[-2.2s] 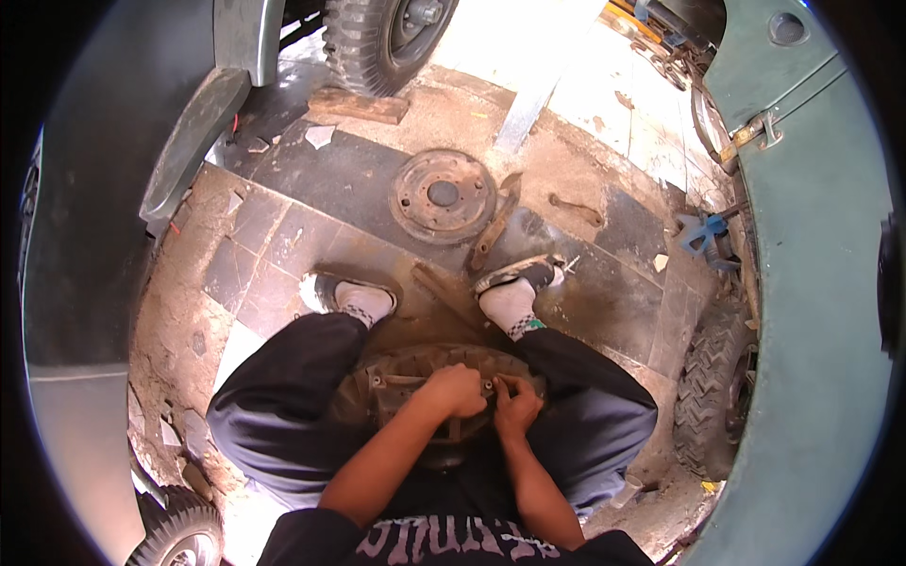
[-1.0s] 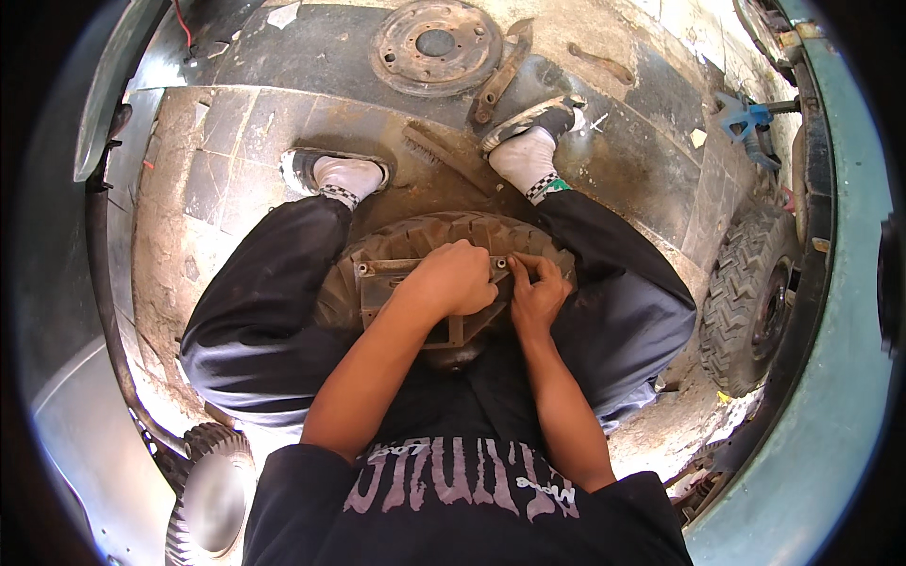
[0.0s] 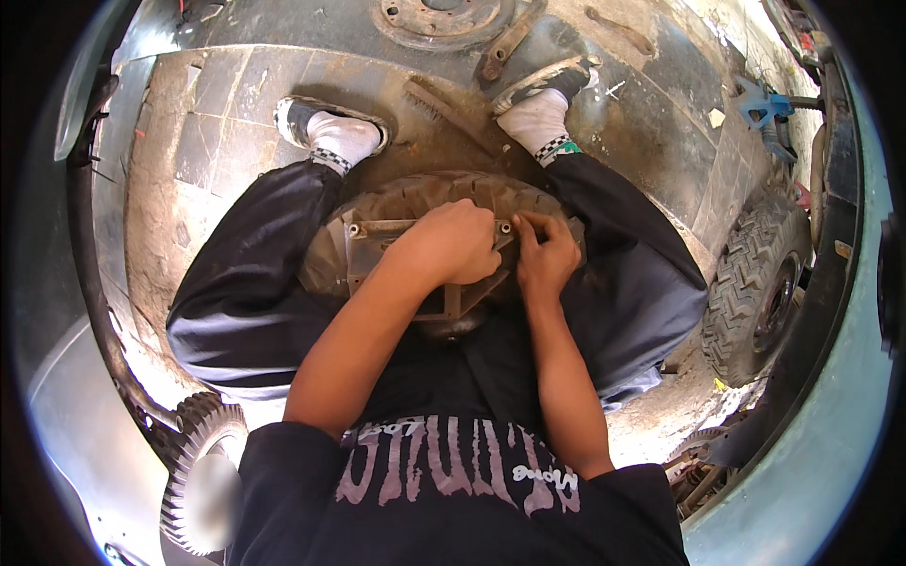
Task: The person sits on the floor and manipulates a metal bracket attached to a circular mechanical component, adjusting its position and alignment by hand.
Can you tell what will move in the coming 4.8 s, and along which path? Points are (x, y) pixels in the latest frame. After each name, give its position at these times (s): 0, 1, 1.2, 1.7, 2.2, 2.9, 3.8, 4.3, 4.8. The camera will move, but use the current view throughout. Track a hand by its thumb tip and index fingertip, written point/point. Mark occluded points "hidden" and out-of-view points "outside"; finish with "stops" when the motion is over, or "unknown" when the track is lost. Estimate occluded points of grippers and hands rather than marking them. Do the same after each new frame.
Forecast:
folded brown sandpaper: (535, 224) (527, 207) (528, 210) (532, 199) (584, 243) (542, 238) (527, 218) (539, 218) (527, 215)
left hand: (486, 255)/(482, 243) (485, 251)/(475, 242) (485, 253)/(480, 242) (489, 250)/(478, 239) (488, 267)/(455, 224) (473, 302)/(462, 243) (472, 307)/(458, 254) (475, 299)/(453, 260) (470, 298)/(456, 256)
right hand: (519, 219)/(524, 217) (509, 205)/(516, 205) (512, 212)/(518, 211) (518, 193)/(524, 191) (595, 210)/(588, 203) (526, 237)/(527, 227) (537, 244)/(503, 229) (550, 246)/(511, 228) (537, 244)/(498, 226)

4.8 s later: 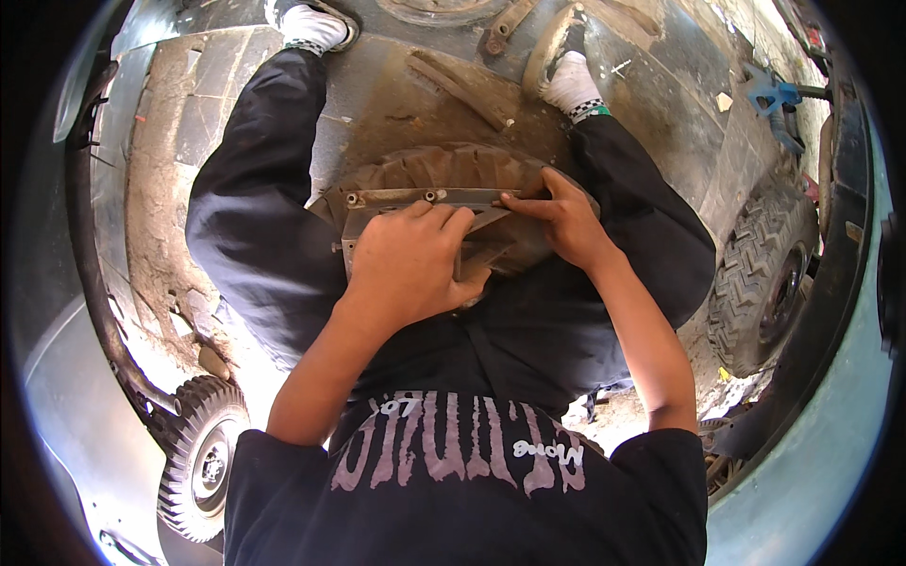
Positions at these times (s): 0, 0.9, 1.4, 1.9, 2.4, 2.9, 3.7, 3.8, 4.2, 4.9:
angular metal bracket with bolt holes: (428, 231) (426, 230) (424, 225) (426, 229) (422, 233) (443, 228) (525, 246) (524, 244) (537, 253) (538, 256)
folded brown sandpaper: (534, 190) (534, 190) (534, 185) (512, 184) (507, 174) (515, 177) (579, 204) (575, 204) (619, 225) (613, 285)
left hand: (474, 272)/(460, 226) (478, 271)/(458, 227) (465, 277)/(447, 212) (466, 284)/(441, 226) (418, 242)/(389, 203) (398, 203)/(419, 212) (524, 214)/(522, 213) (523, 215)/(519, 217) (572, 266)/(553, 241) (565, 303)/(560, 275)
right hand: (544, 220)/(504, 199) (542, 209)/(505, 201) (534, 208)/(498, 198) (524, 201)/(487, 202) (521, 183)/(497, 165) (526, 189)/(517, 165) (585, 214)/(584, 200) (583, 214)/(581, 200) (621, 237)/(622, 219) (608, 279)/(609, 270)

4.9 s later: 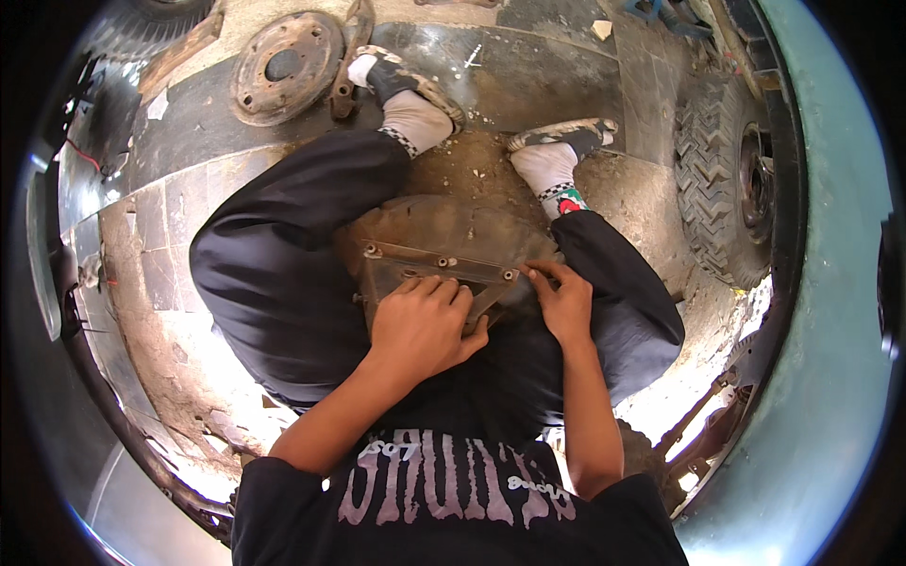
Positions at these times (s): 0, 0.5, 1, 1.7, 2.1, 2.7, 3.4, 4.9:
right hand: (534, 270)/(533, 260) (519, 279)/(524, 274) (519, 273)/(525, 268) (517, 273)/(523, 271) (519, 280)/(521, 271) (512, 269)/(518, 258) stops

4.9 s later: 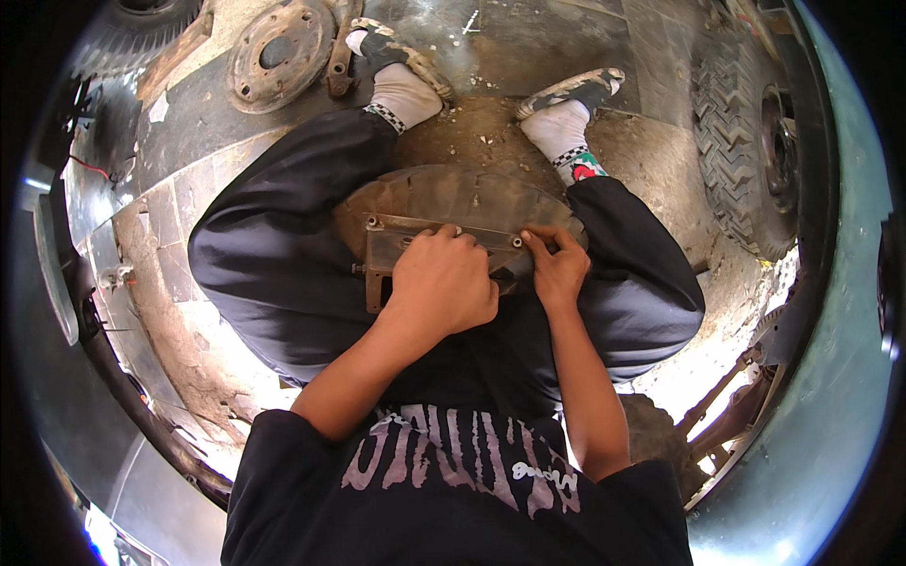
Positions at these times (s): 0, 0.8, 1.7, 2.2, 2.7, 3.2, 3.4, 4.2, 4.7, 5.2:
angular metal bracket with bolt holes: (432, 259) (439, 257) (489, 272) stops
folded brown sandpaper: (545, 241) (540, 245) (581, 260) (576, 263) (575, 265) (570, 275) (575, 254) stops
left hand: (482, 282)/(462, 267) (470, 274)/(451, 268) (529, 296)/(511, 278) (528, 299)/(512, 280) (524, 292)/(511, 273) (523, 296)/(508, 279) (526, 297)/(509, 281) (526, 300)/(511, 281) (527, 303)/(511, 282) (527, 308)/(513, 285)
right hand: (526, 236)/(532, 231) (524, 241)/(529, 238) (566, 247)/(571, 244) (562, 252)/(568, 251) (562, 256)/(567, 254) (561, 264)/(566, 264) (565, 243)/(569, 245) (564, 246)/(569, 245) (562, 254)/(566, 254) (556, 250)/(563, 247)

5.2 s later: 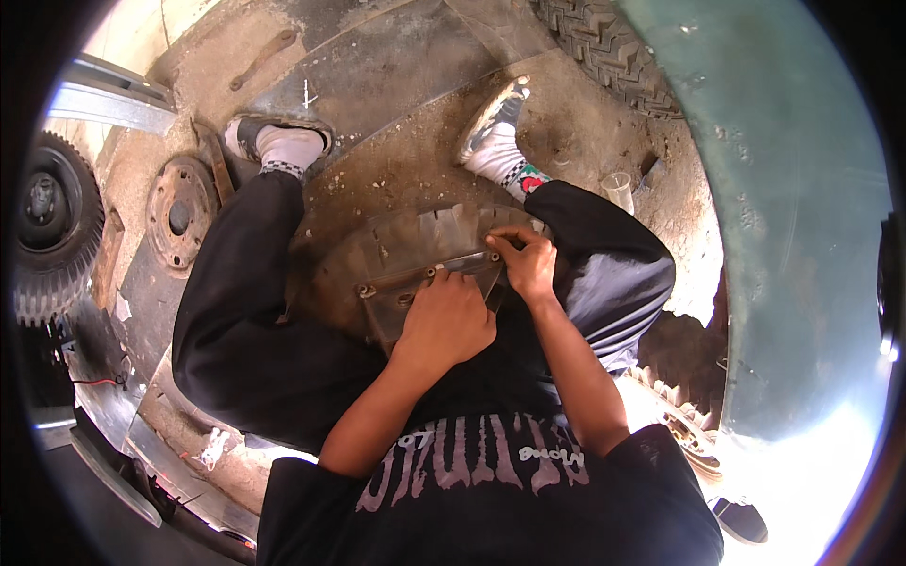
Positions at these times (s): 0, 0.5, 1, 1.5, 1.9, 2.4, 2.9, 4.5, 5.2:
folded brown sandpaper: (510, 241) (515, 245) (515, 248) (520, 248) (519, 244) (519, 247) (523, 252) (531, 249) (531, 246)
right hand: (491, 242)/(496, 235) (500, 250)/(505, 239) (496, 249)/(501, 241) (497, 250)/(502, 244) (497, 245)/(500, 241) (499, 246)/(506, 243) (501, 252)/(510, 246) (507, 246)/(518, 244) (508, 243)/(518, 242)

